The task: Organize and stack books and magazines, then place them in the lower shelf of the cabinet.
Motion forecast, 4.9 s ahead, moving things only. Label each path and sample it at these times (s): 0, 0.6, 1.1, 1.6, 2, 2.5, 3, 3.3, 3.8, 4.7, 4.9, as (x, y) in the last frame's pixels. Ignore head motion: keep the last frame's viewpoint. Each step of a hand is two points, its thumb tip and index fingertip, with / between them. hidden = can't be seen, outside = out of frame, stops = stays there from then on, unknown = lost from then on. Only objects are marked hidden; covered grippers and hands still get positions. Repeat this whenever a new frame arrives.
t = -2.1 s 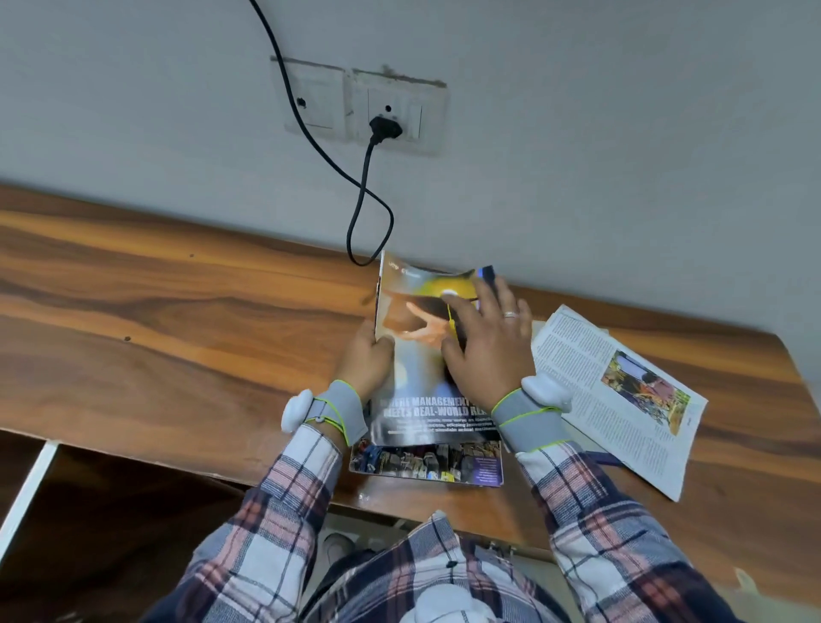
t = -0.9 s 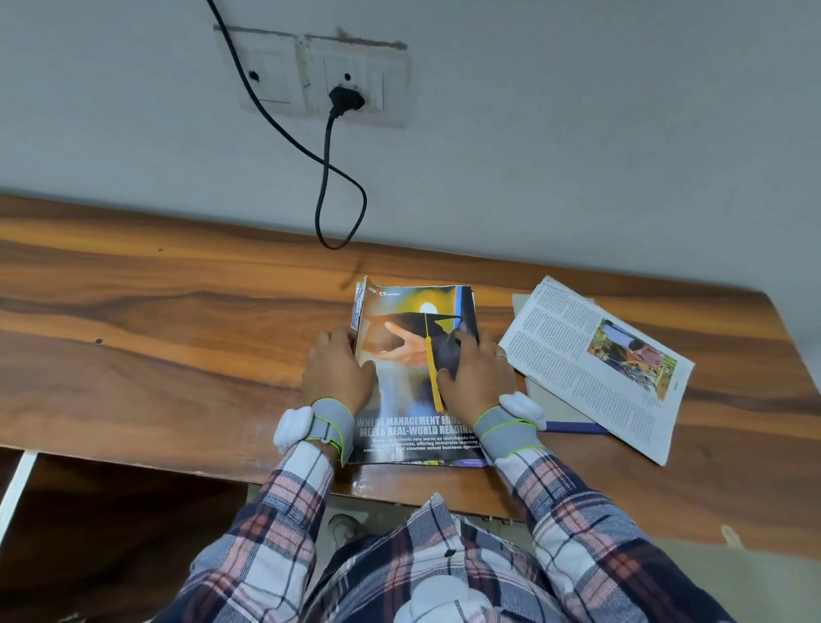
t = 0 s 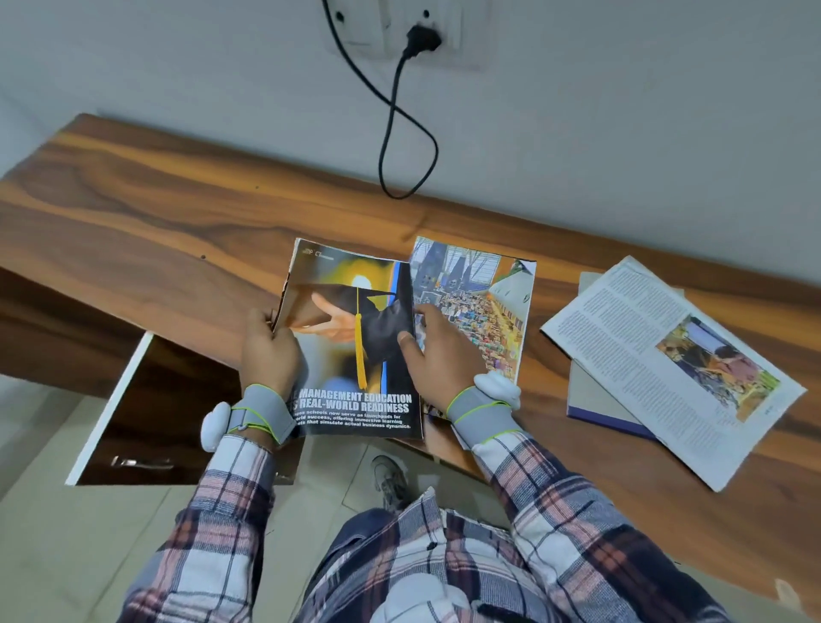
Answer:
magazine with graduation cap cover: (353, 340) (456, 330) (480, 323) (410, 375) stops
magazine with blue elephant cover: (673, 366) (673, 366) (673, 366) (665, 364) (674, 354) (612, 249) (501, 275) (459, 274) (477, 275) (447, 327) (450, 328)
left hand: (281, 335)/(284, 324) (399, 307)/(395, 294) (524, 321)/(527, 289) (590, 334)/(562, 303) (613, 285)/(614, 298) (556, 264)/(550, 252) (446, 255)/(457, 250) (456, 228)/(479, 218) (431, 206)/(400, 138) (414, 331)/(417, 315) (411, 330)/(404, 297)
right hand: (404, 331)/(415, 305) (504, 327)/(507, 289) (567, 340)/(565, 330) (607, 383)/(637, 357) (653, 378)/(661, 327) (685, 247)/(680, 227) (538, 278)/(577, 249) (503, 265)/(539, 175) (550, 261)/(538, 247) (494, 336)/(505, 327) (500, 338)/(519, 325)

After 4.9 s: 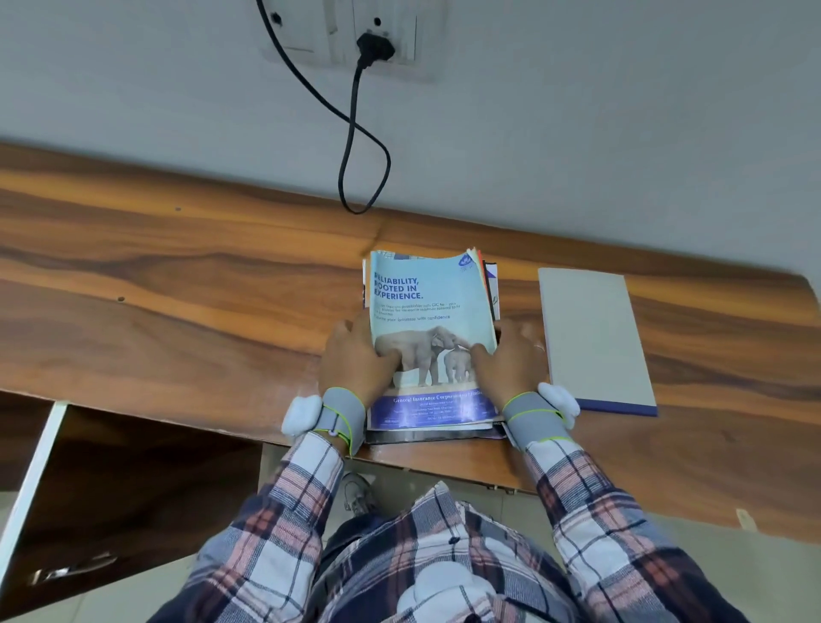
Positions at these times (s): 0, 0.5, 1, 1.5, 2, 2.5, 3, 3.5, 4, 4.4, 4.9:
magazine with graduation cap cover: (434, 435) (434, 435) (441, 442) (486, 174) (476, 184) (465, 154) (449, 249) hidden hidden hidden hidden
magazine with crowd photo cover: (493, 276) (493, 276) (523, 262) (518, 153) (515, 160) (497, 126) hidden hidden hidden hidden hidden
magazine with blue elephant cover: (430, 342) (442, 337) (444, 341) (466, 263) (469, 269) (462, 269) (453, 334) (466, 340) stops
green slip pad with grey back: (595, 340) (595, 340) (595, 340) (595, 340) (595, 340) (595, 340) (595, 340) (607, 336) (612, 340) (596, 294) (507, 265)
left hand: (392, 351)/(376, 317) (409, 337)/(386, 288) (408, 323)/(409, 303) (424, 281)/(428, 244) (421, 279)/(426, 257) (413, 282)/(416, 283) (408, 334)/(390, 290) (558, 357)/(551, 314) (592, 356)/(565, 308) (603, 314)/(583, 289) (465, 300)/(467, 256)
right hand: (480, 345)/(493, 328) (479, 343)/(502, 324) (489, 329)/(495, 305) (501, 284)/(504, 265) (501, 289)/(502, 277) (495, 294)/(493, 281) (488, 335)/(494, 320) (587, 345)/(599, 325) (622, 347)/(633, 330) (562, 292)/(591, 239) (537, 226)/(528, 210)

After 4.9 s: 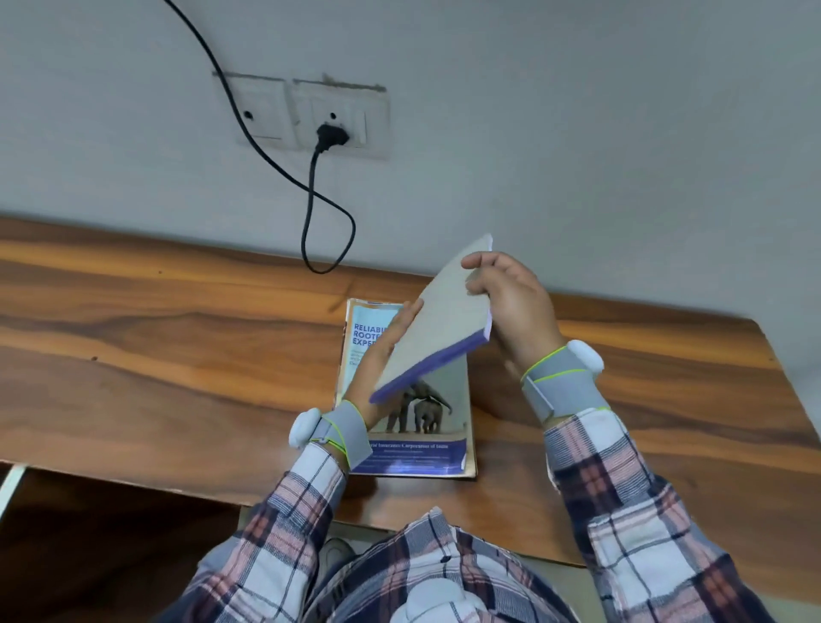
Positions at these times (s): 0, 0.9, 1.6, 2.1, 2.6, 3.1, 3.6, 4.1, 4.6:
magazine with graduation cap cover: hidden hidden (436, 237) (431, 258) (425, 265) (331, 302) hidden hidden hidden
magazine with crowd photo cover: hidden hidden (441, 226) (439, 247) (429, 255) hidden hidden hidden hidden
magazine with blue elephant cover: (410, 405) (410, 405) (428, 254) (422, 281) (422, 290) (342, 330) (89, 585) outside outside
green slip pad with grey back: (439, 319) (394, 383) (416, 339) (413, 343) (420, 357) (393, 449) outside outside outside
left hand: (418, 351)/(419, 310) (382, 379)/(344, 347) (386, 335)/(382, 301) (381, 355)/(382, 324) (381, 380)/(383, 352) (348, 468)/(337, 449) outside outside outside
right hand: (472, 281)/(460, 268) (434, 382)/(465, 354) (460, 339)/(503, 307) (456, 356)/(457, 335) (438, 389)/(446, 385) (409, 454)/(411, 438) outside outside outside

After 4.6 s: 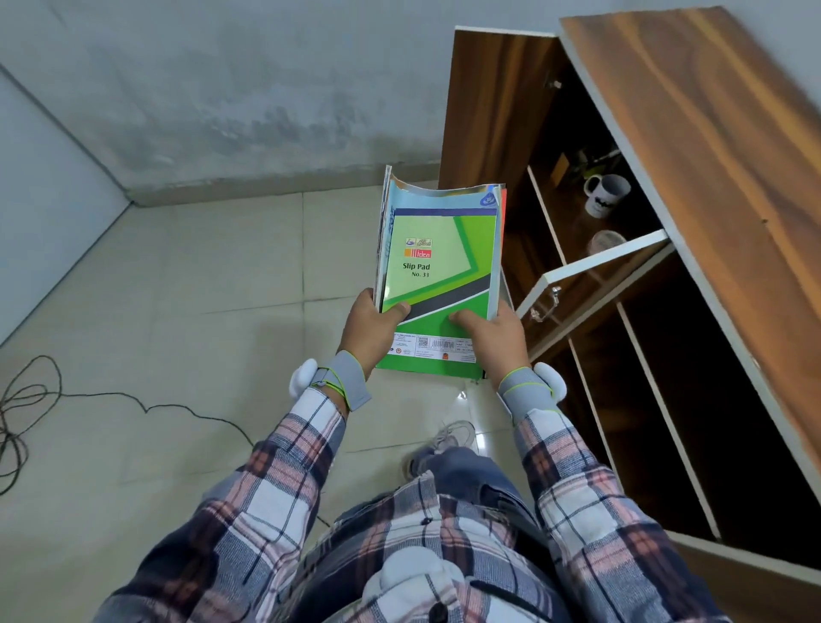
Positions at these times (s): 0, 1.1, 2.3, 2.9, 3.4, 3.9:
magazine with blue elephant cover: (443, 200) (503, 109) (499, 216) (491, 245) (515, 246) (542, 246)
green slip pad with grey back: (439, 292) (466, 122) (481, 167) (474, 219) (496, 235) (519, 246)
left hand: (401, 298)/(394, 293) (447, 143)/(443, 146) (463, 182)/(466, 182) (462, 218)/(464, 214) (486, 231)/(488, 226) (506, 238)/(503, 237)
right hand: (454, 309)/(456, 299) (470, 152)/(477, 146) (459, 192)/(461, 193) (455, 230)/(457, 237) (482, 245)/(485, 250) (504, 263)/(506, 268)

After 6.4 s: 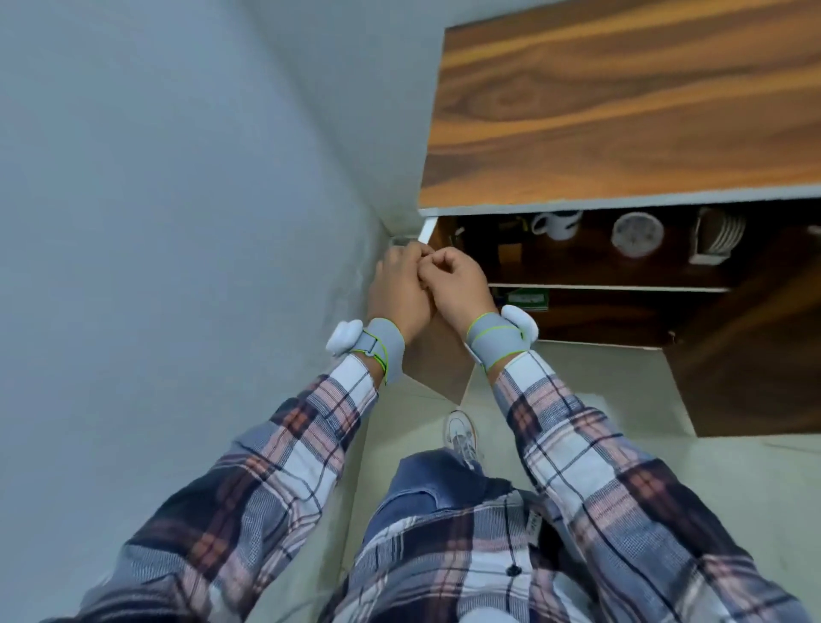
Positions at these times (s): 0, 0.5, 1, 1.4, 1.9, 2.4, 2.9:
wooden cabinet door: hidden hidden (496, 280) (501, 263) stops
wooden cabinet door: (757, 353) (757, 353) (757, 353) (757, 353) outside (746, 249) (781, 242)
right hand: (419, 275)/(419, 277) (417, 272)/(419, 277) (572, 275)/(568, 274) outside outside (808, 207)/(805, 208) outside/(820, 145)

